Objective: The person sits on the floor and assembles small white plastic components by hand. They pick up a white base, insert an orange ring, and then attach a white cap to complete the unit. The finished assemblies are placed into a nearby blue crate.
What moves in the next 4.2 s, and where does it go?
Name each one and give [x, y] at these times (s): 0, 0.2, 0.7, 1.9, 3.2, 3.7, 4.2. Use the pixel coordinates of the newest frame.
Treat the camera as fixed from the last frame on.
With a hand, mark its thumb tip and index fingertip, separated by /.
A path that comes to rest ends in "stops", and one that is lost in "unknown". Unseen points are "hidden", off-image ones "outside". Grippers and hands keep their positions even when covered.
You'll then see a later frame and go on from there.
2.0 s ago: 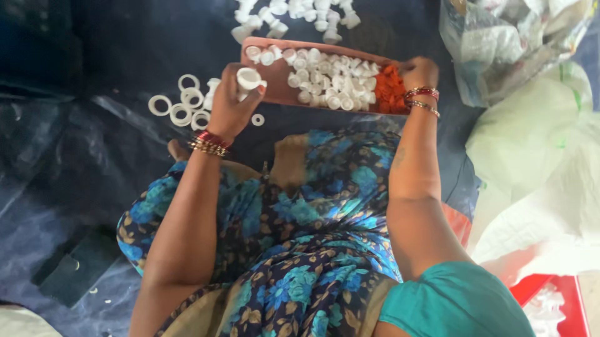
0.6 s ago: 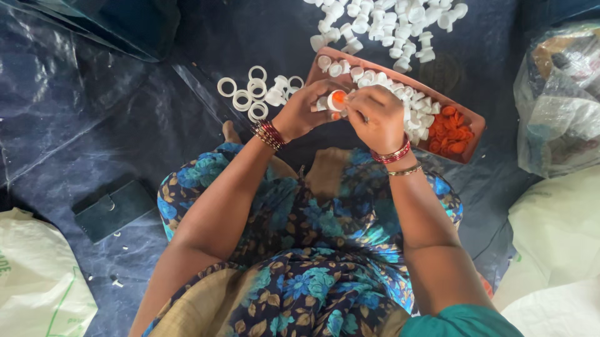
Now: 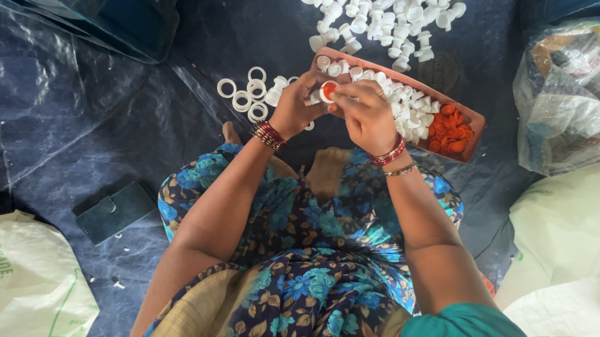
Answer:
white plastic tap body: [324, 93] [323, 92] [325, 93] [319, 95] [301, 66] [329, 81] [328, 94]
white plastic cap: hidden hidden [355, 97] [329, 93] [312, 62] [340, 75] [345, 91]
white threaded ring: hidden hidden hidden hidden hidden [377, 70] [338, 91]
left hand: [334, 109]/[333, 84] [335, 106]/[329, 81] [334, 107]/[326, 82] [330, 108]/[321, 82] [310, 66]/[306, 53] [331, 91]/[331, 67] [334, 103]/[332, 80]
right hand: [347, 106]/[333, 95] [361, 92]/[356, 81] [354, 99]/[355, 90] [341, 99]/[342, 90] [294, 138]/[283, 130] [376, 85]/[388, 64] [339, 106]/[340, 74]

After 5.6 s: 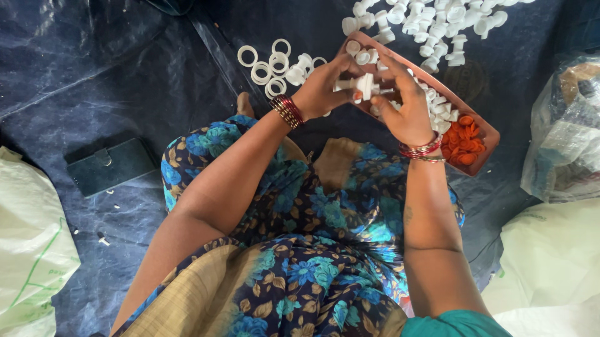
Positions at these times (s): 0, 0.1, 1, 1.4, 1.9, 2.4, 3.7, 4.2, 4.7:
left hand: [358, 96]/[360, 73] [358, 96]/[359, 74] [358, 99]/[358, 75] [357, 100]/[358, 79] [357, 97]/[355, 82] [352, 98]/[352, 81] [343, 99]/[339, 90] [377, 97]/[375, 68] [376, 91]/[366, 73]
right hand: [371, 95]/[383, 57] [370, 93]/[383, 55] [366, 99]/[384, 54] [365, 101]/[381, 58] [364, 99]/[377, 64] [361, 94]/[361, 84] [348, 24]/[359, 13] [396, 80]/[393, 64] [472, 134]/[478, 128]

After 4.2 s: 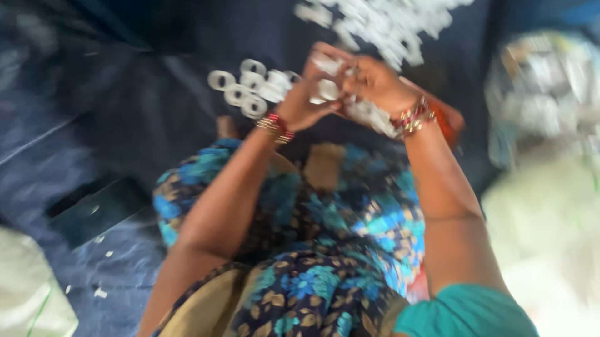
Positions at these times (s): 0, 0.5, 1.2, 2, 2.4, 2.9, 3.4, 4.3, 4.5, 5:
white plastic tap body: [325, 91] [322, 92] [323, 99] [318, 102] stops
orange rubber seal: hidden hidden [386, 85] [327, 103] [327, 101] [328, 102] [328, 101] [326, 102] [326, 103] hidden
white plastic cap: hidden hidden hidden hidden hidden hidden [371, 98] [333, 94] [337, 90] [329, 102]
left hand: [340, 104]/[334, 78] [338, 99]/[326, 84] [334, 117]/[329, 91] [333, 120]/[330, 96] [334, 120]/[330, 94] [332, 120]/[331, 96] [333, 115]/[334, 94] [327, 116]/[330, 83] [328, 118]/[331, 83] [332, 117]/[334, 89]
right hand: [355, 86]/[349, 72] [435, 121]/[440, 115] [395, 93]/[396, 85] [335, 105]/[334, 99] [337, 101]/[337, 96] [342, 101]/[345, 96] [364, 102]/[371, 97] [339, 102]/[345, 94] [342, 99]/[346, 91] [342, 107]/[345, 99]

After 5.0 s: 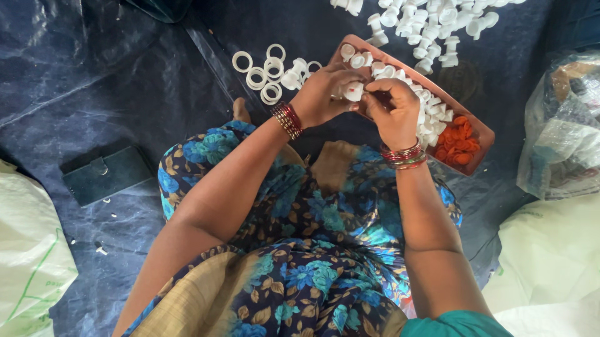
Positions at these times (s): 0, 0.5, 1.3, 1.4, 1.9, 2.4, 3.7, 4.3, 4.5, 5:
white plastic tap body: [345, 92] [344, 86] [341, 57] [347, 58] [349, 88] [349, 89] [355, 98] [354, 102] [354, 99] [346, 97]
white plastic cap: [354, 91] [356, 83] [355, 54] [358, 53] [368, 87] [371, 90] [370, 99] [370, 99] [369, 95] hidden
white threaded ring: hidden hidden [312, 119] [332, 98] [361, 88] [363, 88] [364, 98] [363, 98] [363, 93] [355, 94]
left hand: [355, 107]/[362, 77] [356, 99]/[360, 71] [351, 59]/[351, 40] [350, 63]/[354, 45] [356, 96]/[353, 77] [357, 97]/[354, 80] [356, 104]/[353, 89] [357, 100]/[353, 94] [356, 101]/[354, 90] [348, 104]/[345, 87]
right hand: [367, 97]/[371, 90] [368, 90]/[379, 77] [309, 121]/[305, 106] [331, 110]/[334, 93] [366, 102]/[365, 75] [368, 103]/[377, 61] [366, 103]/[376, 64] [365, 106]/[367, 75] [363, 105]/[363, 87] [353, 101]/[355, 90]

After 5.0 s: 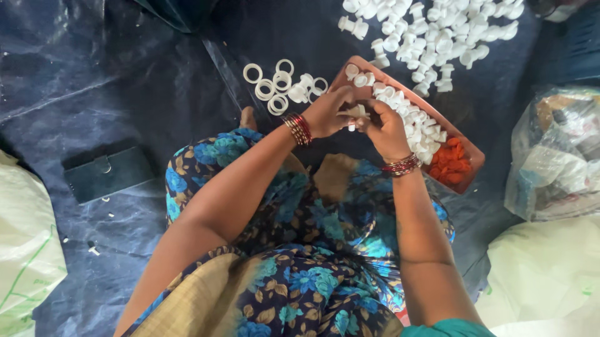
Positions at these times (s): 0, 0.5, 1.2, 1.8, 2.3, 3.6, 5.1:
white plastic tap body: hidden hidden [364, 32] [357, 90] [358, 96] [352, 99] [350, 99]
left hand: [353, 120]/[351, 104] [343, 98]/[339, 63] [349, 80]/[334, 45] [368, 102]/[352, 85] [366, 109]/[356, 92] [361, 116]/[358, 93] [360, 115]/[353, 88]
right hand: [358, 118]/[359, 108] [381, 62]/[393, 62] [371, 37]/[372, 22] [469, 143]/[475, 144] [460, 137]/[466, 145] [373, 109]/[369, 100] [386, 105]/[389, 96]

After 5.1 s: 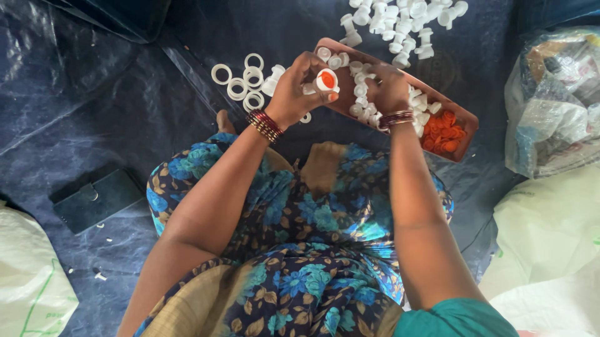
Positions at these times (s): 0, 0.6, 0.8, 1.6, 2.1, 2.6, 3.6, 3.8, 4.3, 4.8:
white plastic tap body: [322, 82] [325, 83] [322, 80] [318, 80] [318, 85] [311, 77] [307, 56] [321, 70] [324, 80] [325, 84]
white plastic cap: hidden [369, 75] [350, 68] [328, 78] [329, 83] [326, 73] [319, 50] [333, 59] [340, 73] [346, 80]
white threaded ring: hidden hidden hidden hidden hidden hidden [345, 73] [369, 57] [333, 73] [336, 81]
left hand: [336, 97]/[324, 70] [338, 97]/[324, 68] [335, 94]/[322, 67] [329, 94]/[322, 66] [332, 98]/[326, 69] [324, 82]/[322, 62] [308, 56]/[311, 41] [322, 69]/[327, 52] [332, 86]/[325, 69] [333, 91]/[324, 71]
right hand: [368, 81]/[370, 71] [358, 76]/[358, 60] [351, 78]/[355, 61] [340, 86]/[339, 71] [342, 88]/[341, 79] [343, 83]/[343, 66] [340, 88]/[343, 72] [369, 65]/[376, 45] [336, 88]/[338, 58] [341, 88]/[338, 61]

